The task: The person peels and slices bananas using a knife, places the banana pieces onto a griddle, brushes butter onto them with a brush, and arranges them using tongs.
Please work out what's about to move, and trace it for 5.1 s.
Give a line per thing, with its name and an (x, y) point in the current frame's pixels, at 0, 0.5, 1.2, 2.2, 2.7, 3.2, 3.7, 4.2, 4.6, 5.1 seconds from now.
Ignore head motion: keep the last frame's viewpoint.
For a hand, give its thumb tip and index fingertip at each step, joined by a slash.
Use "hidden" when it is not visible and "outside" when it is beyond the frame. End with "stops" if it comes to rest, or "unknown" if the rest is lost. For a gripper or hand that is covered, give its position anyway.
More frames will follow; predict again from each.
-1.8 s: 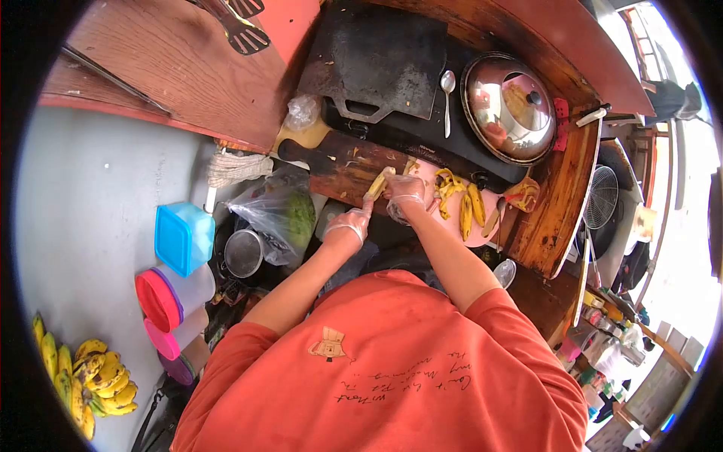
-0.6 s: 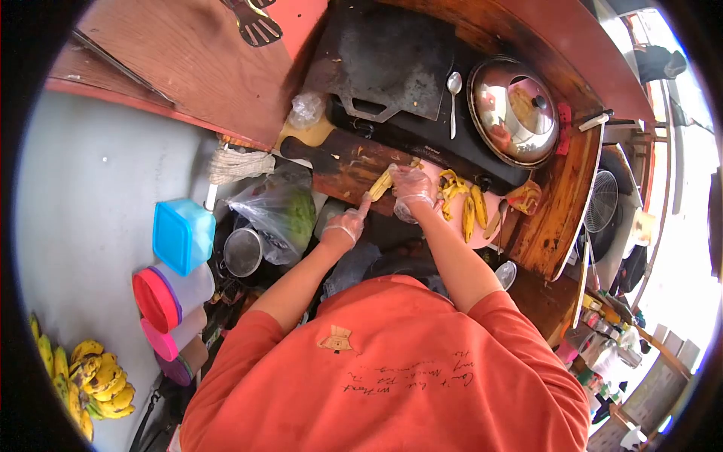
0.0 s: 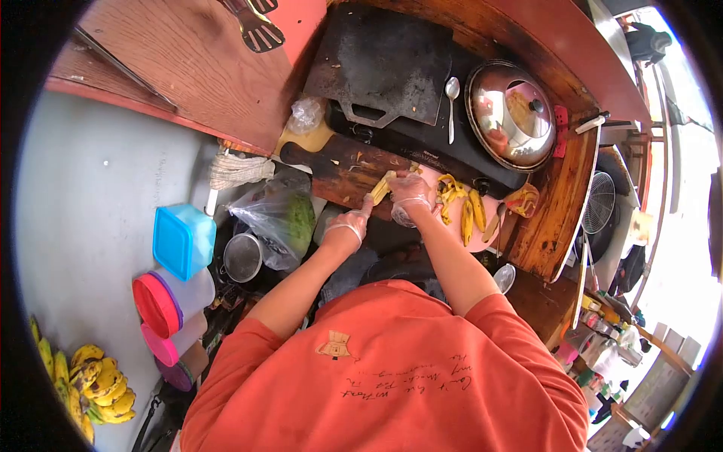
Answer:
white-handled kitchen knife: (374, 194) (371, 198) (365, 207) (396, 172) (396, 180) (406, 178) (393, 141) (400, 148) (356, 33) (338, 129)
peeled banana half: (381, 185) (377, 189) (378, 186) (376, 174) (386, 175) (391, 181) (392, 172) (397, 190) (373, 58) (384, 51)
peeled banana half: (385, 189) (381, 194) (381, 194) (388, 196) (386, 197) (388, 190) (389, 182) (384, 183) (379, 184) (451, 132)
left hand: (356, 223)/(365, 197) (352, 228)/(362, 201) (342, 239)/(354, 211) (370, 190)/(373, 182) (378, 183)/(383, 171) (391, 191)/(392, 175) (395, 160)/(399, 161) (399, 181)/(401, 169) (377, 49)/(371, 53) (352, 158)/(344, 152)
right hand: (390, 178)/(396, 176) (387, 178)/(392, 177) (389, 176)/(396, 175) (399, 186)/(402, 182) (394, 194)/(396, 197) (385, 204)/(386, 199) (391, 187)/(390, 192) (383, 187)/(391, 192) (389, 183)/(391, 197) (455, 138)/(449, 146)

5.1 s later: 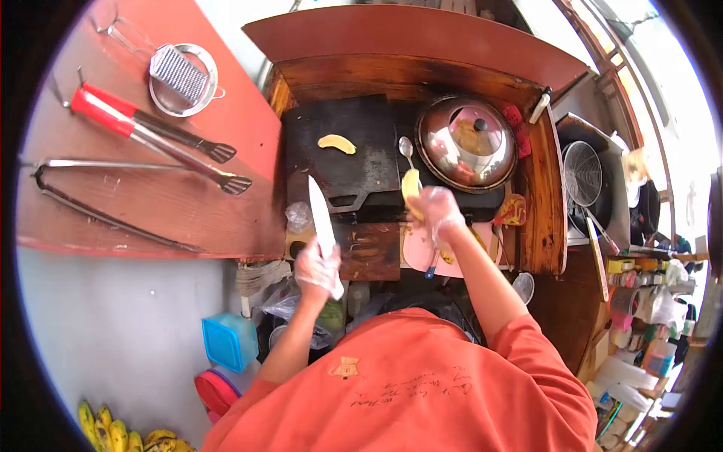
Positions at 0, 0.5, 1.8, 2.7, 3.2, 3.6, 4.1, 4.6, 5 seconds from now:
white-handled kitchen knife: (323, 224) (382, 250) stops
peeled banana half: (411, 190) (358, 141) stops
red basting brush: hidden hidden hidden (500, 222) (491, 208) (315, 164) (340, 167) (338, 163) (360, 146)
left hand: (336, 246)/(330, 243) (371, 276)/(374, 255) (506, 210)/(502, 211) (491, 227)/(493, 229) (473, 229)/(478, 225) (306, 178)/(315, 191) (322, 185)/(319, 181) (323, 183)/(321, 183) (347, 165)/(343, 164)
right hand: (410, 197)/(410, 205) (367, 157)/(366, 147) (481, 221)/(482, 223) (504, 222)/(504, 222) (507, 235)/(504, 233) (495, 254)/(492, 250) (481, 269)/(480, 265) (466, 273)/(462, 271) (467, 273)/(462, 272)

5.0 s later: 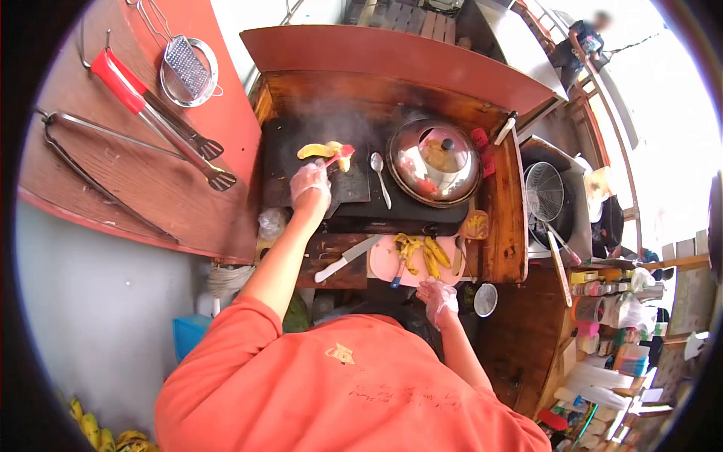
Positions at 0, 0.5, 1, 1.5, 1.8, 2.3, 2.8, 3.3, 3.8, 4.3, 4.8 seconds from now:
red basting brush: (337, 157) (314, 184) (319, 177) (302, 176) (300, 165) (318, 162) (302, 157) (291, 167) (303, 179) (341, 160) (323, 159)
left hand: (323, 174)/(319, 173) (297, 200)/(295, 202) (309, 193)/(310, 199) (284, 199)/(281, 198) (288, 185)/(287, 185) (304, 176)/(306, 179) (291, 171)/(292, 180) (281, 180)/(282, 186) (291, 188)/(293, 202) (328, 173)/(325, 183) (305, 171)/(303, 185)
right hand: (432, 281)/(427, 281) (434, 282)/(430, 282) (434, 281)/(429, 280) (436, 287)/(431, 286) (437, 286)/(431, 285) (435, 287)/(433, 287) (436, 288)/(434, 287) (437, 289)/(435, 288) (437, 293)/(434, 292) (438, 295)/(436, 293) (463, 295)/(456, 294)

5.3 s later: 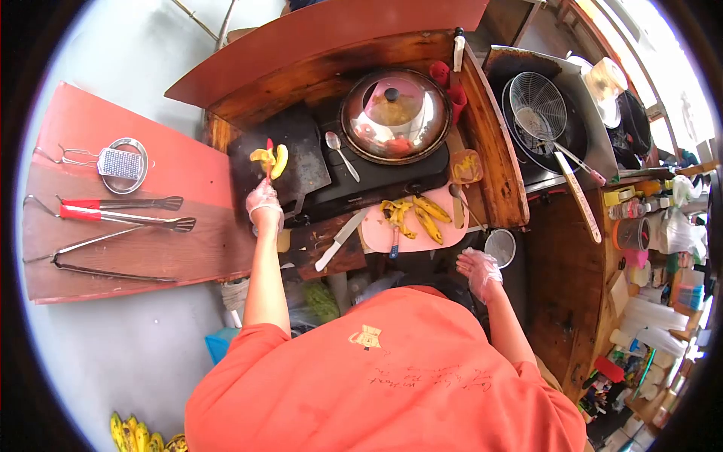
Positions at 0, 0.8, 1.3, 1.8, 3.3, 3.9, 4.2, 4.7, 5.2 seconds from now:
white-handled kitchen knife: (341, 238) (341, 238) (347, 230) (348, 253) (428, 175) (424, 172) (421, 181) (380, 195) (474, 149)
red basting brush: (269, 158) (465, 167) (450, 172) stops
yellow banana: (428, 225) (428, 225) (421, 218) (428, 231) (413, 229) (440, 227) (442, 220) (497, 196) (463, 221)
left hand: (267, 180)/(273, 181) (446, 178)/(451, 172) (348, 245)/(346, 234) (334, 262)/(338, 261) (398, 217)/(400, 217) (412, 202)/(423, 218) (414, 211)/(425, 223) (389, 242)/(393, 258) (456, 202)/(450, 204)
right hand: (468, 250)/(464, 251) (463, 246)/(464, 247) (424, 222)/(429, 220) (420, 230)/(418, 226) (402, 247)/(402, 230) (439, 220)/(431, 217) (457, 204)/(440, 200) (526, 186)/(501, 180) (498, 198)/(447, 215)

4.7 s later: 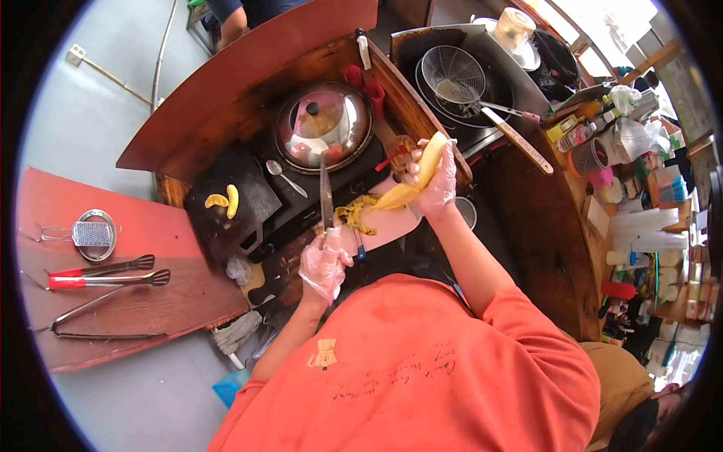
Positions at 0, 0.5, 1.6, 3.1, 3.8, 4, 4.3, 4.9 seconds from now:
white-handled kitchen knife: (327, 201) (381, 130) (314, 191) (306, 153) (384, 154) (397, 154) (427, 178) (393, 158)
yellow banana: (429, 162) (391, 192) (404, 165) (386, 173) (386, 168) (393, 144) (405, 154) (438, 189)
left hand: (339, 233)/(349, 248) (375, 169)/(372, 174) (348, 217)/(350, 220) (352, 170)/(356, 170) (389, 185)/(373, 184) (395, 179)/(380, 186) (395, 200)/(391, 196) (379, 179)/(370, 178)
right hand: (451, 142)/(425, 145) (414, 154)/(376, 187) (416, 141)/(400, 152) (386, 151)/(376, 160) (389, 134)/(379, 132) (396, 128)/(383, 130) (413, 130)/(393, 141) (443, 160)/(423, 174)

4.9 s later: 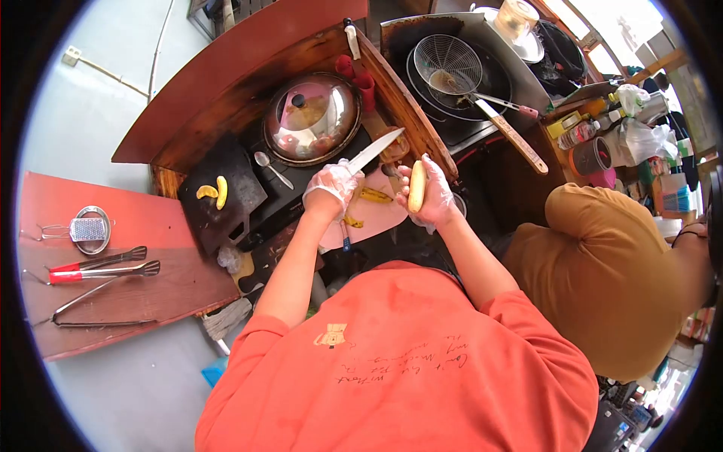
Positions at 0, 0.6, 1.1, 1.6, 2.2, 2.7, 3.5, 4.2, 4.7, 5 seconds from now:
white-handled kitchen knife: (371, 154) (247, 224) (223, 206) (223, 201) (223, 202) (226, 201) (228, 205) (208, 200) (196, 200) (191, 209)
yellow banana: (417, 186) (273, 198) (232, 193) (234, 191) (232, 190) (232, 192) (232, 191) (212, 186) (196, 203) (199, 202)
peeled banana half: hidden hidden hidden hidden hidden hidden hidden (218, 186) (204, 176) (208, 179)
left hand: (357, 174)/(349, 172) (263, 248)/(263, 245) (238, 226)/(229, 217) (238, 219)/(221, 206) (238, 217)/(223, 204) (240, 222)/(227, 206) (238, 217)/(229, 208) (214, 216)/(215, 209) (206, 217)/(200, 211) (205, 225)/(198, 220)
right hand: (425, 156)/(404, 170) (262, 203)/(278, 192) (234, 186)/(240, 182) (237, 189)/(244, 189) (235, 194)/(243, 189) (240, 191)/(247, 188) (237, 191)/(254, 190) (219, 178)/(230, 182) (216, 183)/(226, 179) (222, 188)/(234, 187)

